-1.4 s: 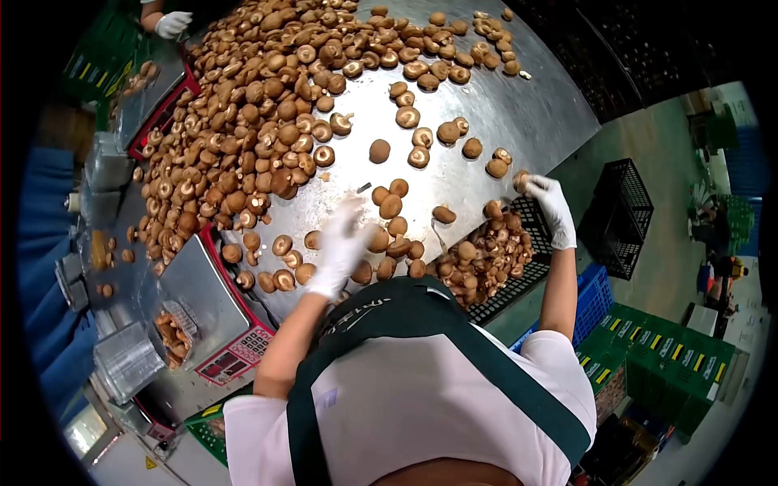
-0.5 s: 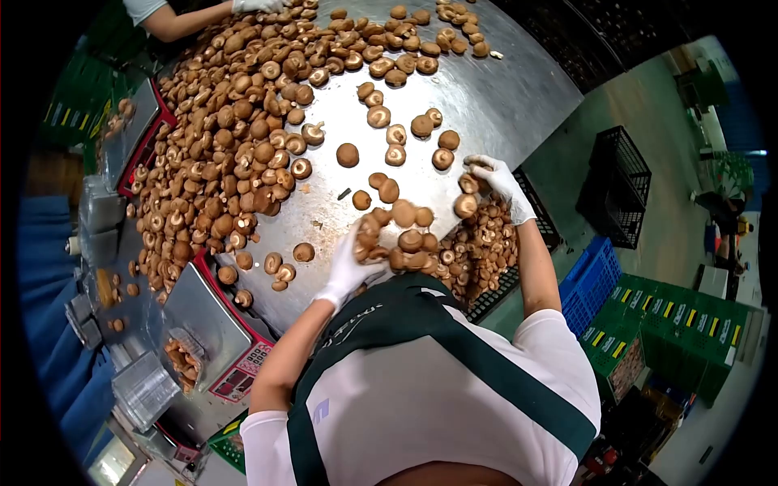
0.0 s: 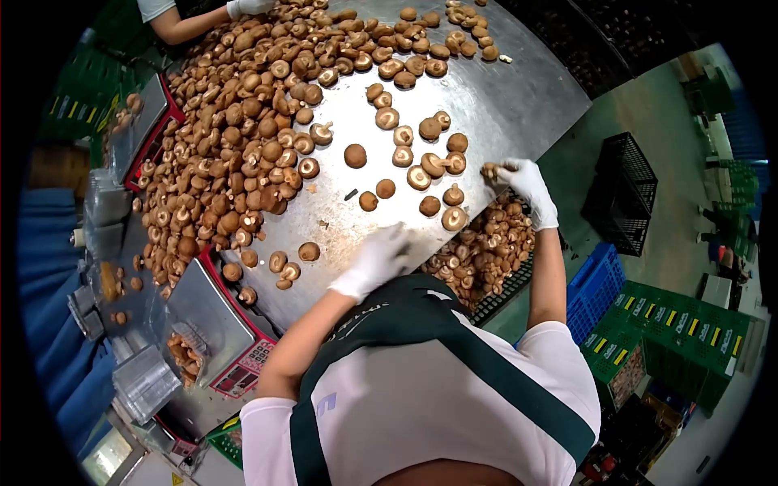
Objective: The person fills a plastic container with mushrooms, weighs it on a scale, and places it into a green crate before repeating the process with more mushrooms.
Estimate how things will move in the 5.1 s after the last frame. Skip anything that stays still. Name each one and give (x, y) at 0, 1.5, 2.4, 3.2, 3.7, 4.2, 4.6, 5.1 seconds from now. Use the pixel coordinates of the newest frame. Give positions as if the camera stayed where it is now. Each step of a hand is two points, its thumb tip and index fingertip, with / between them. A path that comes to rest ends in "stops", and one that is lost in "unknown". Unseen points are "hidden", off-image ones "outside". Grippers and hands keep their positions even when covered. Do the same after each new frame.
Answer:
left hand: (408, 265)/(411, 234) (313, 235)/(324, 214) (270, 225)/(262, 191) (238, 223)/(218, 196) (303, 248)/(300, 218) (227, 224)/(206, 202) (284, 247)/(266, 216) (277, 252)/(296, 238)
right hand: (496, 171)/(497, 169) (374, 126)/(366, 124) (292, 160)/(293, 137) (280, 141)/(285, 126) (319, 242)/(310, 221) (276, 150)/(279, 137) (288, 155)/(274, 149) (287, 241)/(265, 213)

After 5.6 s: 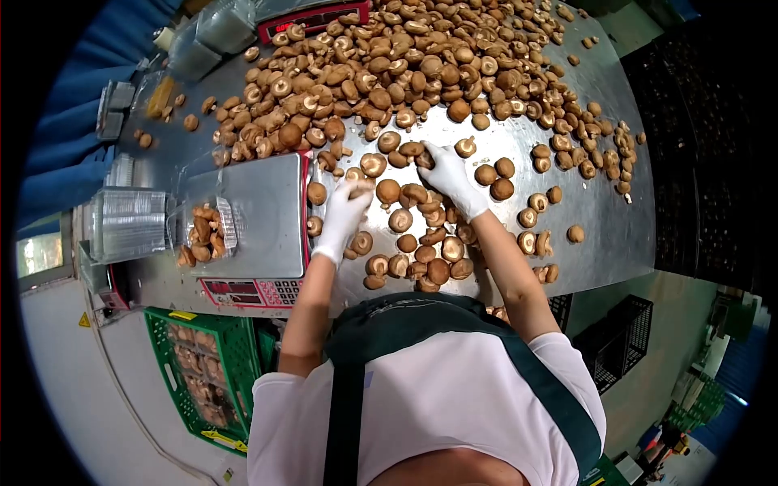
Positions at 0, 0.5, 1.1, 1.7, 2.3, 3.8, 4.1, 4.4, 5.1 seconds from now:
handful of brown mushrooms: (359, 182) (380, 161) (372, 224) (195, 243) (190, 251) stops
handful of brown mushrooms: hidden hidden hidden hidden (375, 270) (388, 235) (399, 240) (398, 237) (400, 230)
left hand: (371, 197)/(373, 188) (382, 171)/(383, 149) (364, 196)/(383, 187) (182, 224)/(172, 211) (381, 287)/(378, 249) (387, 217)/(391, 218) (411, 254)/(411, 238) (409, 250)/(413, 235) (406, 231)/(405, 217)
right hand: (422, 168)/(425, 143) (487, 174)/(469, 168) (451, 195)/(457, 172) (460, 203)/(462, 188) (438, 285)/(437, 264) (415, 196)/(417, 167) (419, 194)/(424, 167) stops

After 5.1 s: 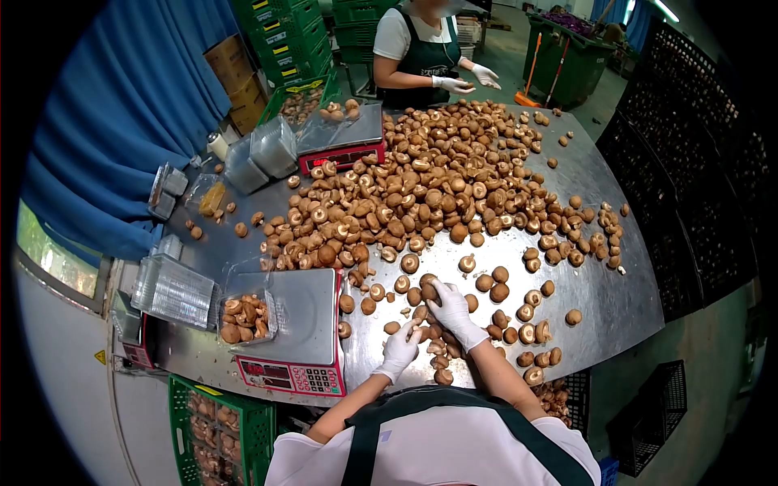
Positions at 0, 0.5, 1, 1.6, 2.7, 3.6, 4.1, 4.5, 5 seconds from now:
handful of brown mushrooms: (415, 332) (413, 334) (412, 333) (403, 328) (401, 329) (389, 318) (400, 306) (401, 317) (411, 319)
left hand: (419, 332)/(418, 322) (410, 322)/(416, 316) (417, 322)/(418, 316) (401, 314)/(405, 309) (405, 318)/(398, 305) (386, 308)/(397, 300) (397, 295)/(410, 288) (402, 302)/(412, 297) (415, 305)/(421, 303)
right hand: (428, 302)/(432, 280) (428, 302)/(432, 280) (429, 302)/(432, 281) (429, 302)/(433, 280) (431, 305)/(437, 281) (444, 226)/(448, 209) (445, 247)/(448, 231) (449, 262)/(451, 255) (453, 255)/(453, 250)

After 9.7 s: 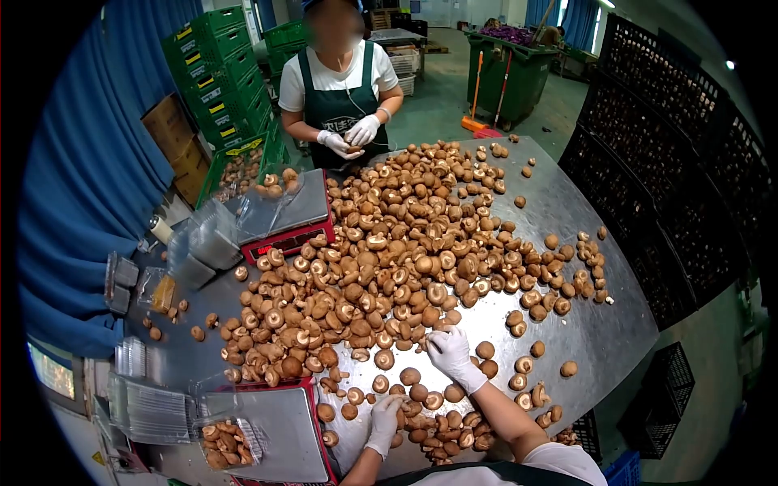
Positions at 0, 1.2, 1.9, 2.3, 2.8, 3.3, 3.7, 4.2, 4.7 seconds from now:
right hand: (430, 342)/(430, 339) (431, 339)/(432, 334) (427, 340)/(426, 333) (423, 286)/(430, 259) (447, 319)/(444, 306) (435, 288)/(444, 272) (436, 326)/(434, 309) (422, 338)/(423, 311) (410, 310)/(416, 295)

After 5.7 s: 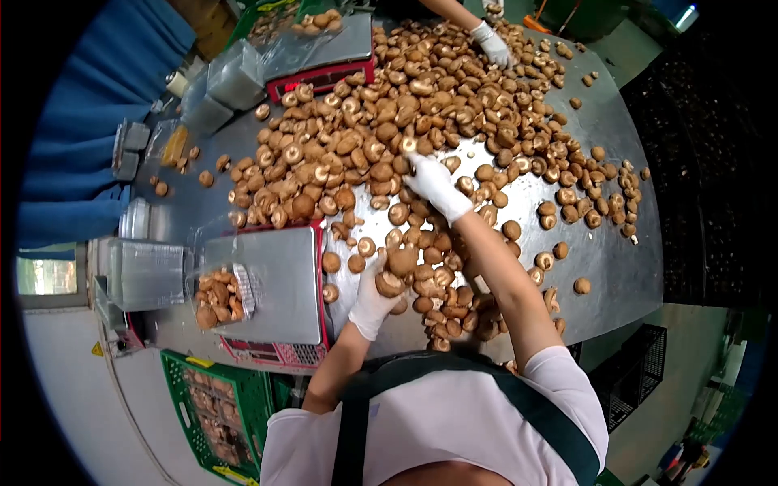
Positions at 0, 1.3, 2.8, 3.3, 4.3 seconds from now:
handful of brown mushrooms: (395, 273) (389, 295) (214, 284) (119, 304) (116, 300)
brown mushroom: hidden (418, 284) (284, 320) (270, 303) (355, 267)
left hand: (405, 288)/(385, 253) (362, 275)/(390, 269) (207, 292)/(199, 275) (110, 296)/(108, 284) (138, 268)/(141, 259)
right hand: (406, 178)/(408, 158) (418, 294)/(417, 274) (277, 327)/(280, 314) (267, 320)/(269, 305) (342, 266)/(353, 272)

